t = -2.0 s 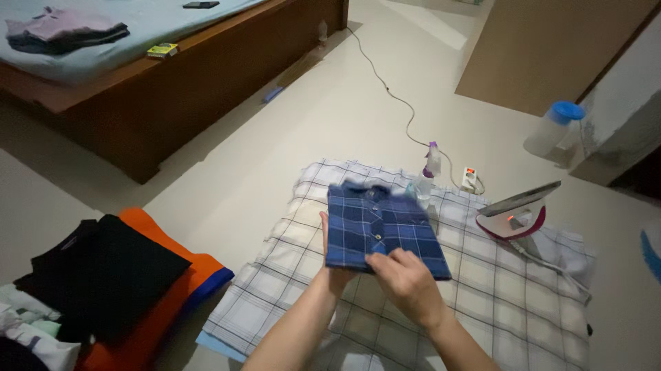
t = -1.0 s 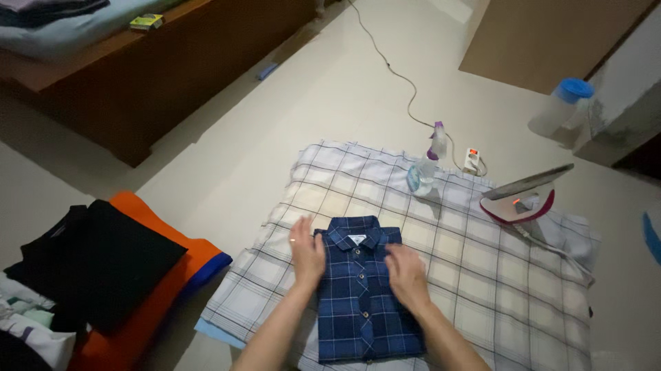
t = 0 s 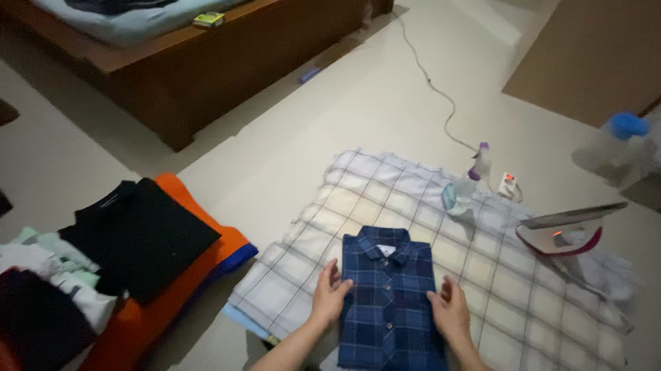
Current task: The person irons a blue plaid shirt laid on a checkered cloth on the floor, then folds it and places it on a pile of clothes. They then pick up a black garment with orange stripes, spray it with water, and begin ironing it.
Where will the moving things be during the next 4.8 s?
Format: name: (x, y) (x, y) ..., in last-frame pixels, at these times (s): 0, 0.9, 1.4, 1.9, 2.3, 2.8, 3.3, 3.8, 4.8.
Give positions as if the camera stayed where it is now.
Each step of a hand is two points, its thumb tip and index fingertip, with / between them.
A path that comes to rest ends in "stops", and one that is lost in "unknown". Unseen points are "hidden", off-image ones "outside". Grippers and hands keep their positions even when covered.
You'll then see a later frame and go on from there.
blue plaid shirt: (389, 304) (296, 254) (147, 242) (142, 244) stops
black pants with orange stripes: (41, 322) (41, 322) (41, 322) (41, 322) (41, 322) (22, 343) (163, 253) (381, 266) (439, 327)
left hand: (351, 281)/(336, 259) (263, 238)/(239, 228) (129, 250)/(74, 248) (135, 259)/(96, 234) (130, 317)/(100, 281) outside/(41, 342) (130, 320)/(135, 288) (327, 253)/(357, 247) (386, 309)/(381, 286)
right hand: (430, 291)/(445, 275) (336, 253)/(343, 228) (206, 244)/(213, 219) (207, 268)/(185, 258) (196, 288)/(182, 279) (172, 338)/(156, 331) (209, 250)/(186, 271) (389, 262)/(375, 242) (456, 320)/(495, 301)

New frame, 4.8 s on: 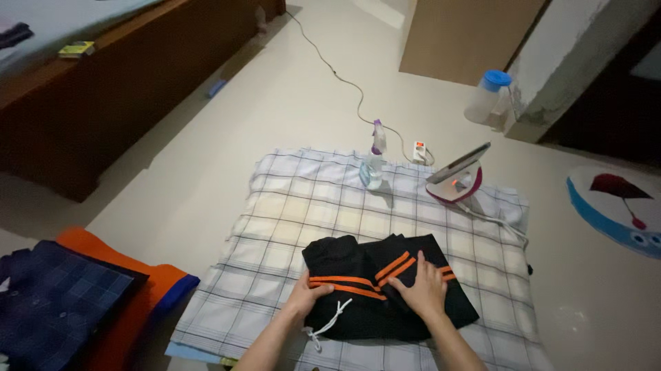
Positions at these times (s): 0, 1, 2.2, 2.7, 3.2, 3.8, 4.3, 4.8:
left hand: (332, 287)/(326, 267) (300, 268)/(290, 237) (277, 272)/(263, 269) (272, 275)/(241, 272) (266, 273)/(244, 263) (266, 206)/(240, 195) (323, 261)/(315, 236) (353, 281)/(348, 250)
right hand: (396, 278)/(425, 251) (456, 280)/(472, 270) (515, 315)/(540, 313) (524, 337)/(546, 323) (526, 337)/(522, 322) (500, 280)/(504, 281) (516, 286)/(532, 294) (519, 315)/(537, 312)

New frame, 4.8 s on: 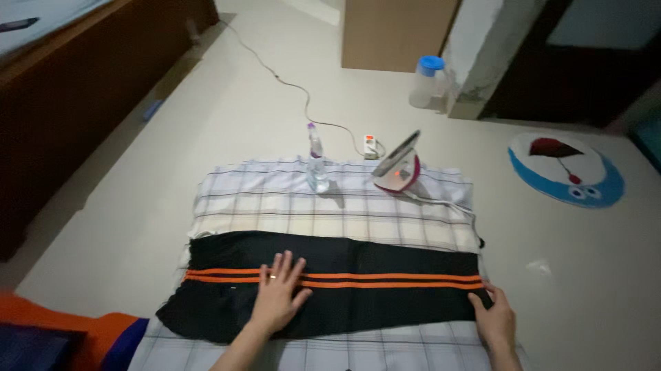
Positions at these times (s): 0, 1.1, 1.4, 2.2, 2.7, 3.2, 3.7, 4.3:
black pants with orange stripes: (333, 285) (321, 285) (321, 280) (304, 278) (320, 282) (324, 295) (334, 283) (324, 282)
clear spray bottle with purple nozzle: (316, 165) (316, 165) (316, 165) (319, 184) (405, 318) (477, 352) (392, 327) (436, 315)
left hand: (309, 292)/(301, 261) (264, 264)/(256, 273) (267, 272)/(262, 280) (274, 272)/(269, 283) (247, 211)/(244, 204) (324, 208)/(332, 201) (415, 243)/(410, 234) (257, 231)/(252, 217)
right hand: (472, 292)/(487, 286) (451, 259)/(461, 244) (340, 189)/(358, 163) (330, 152)/(328, 150) (377, 300)/(372, 281) (451, 327)/(452, 310) (364, 322)/(360, 298) (408, 312)/(411, 292)

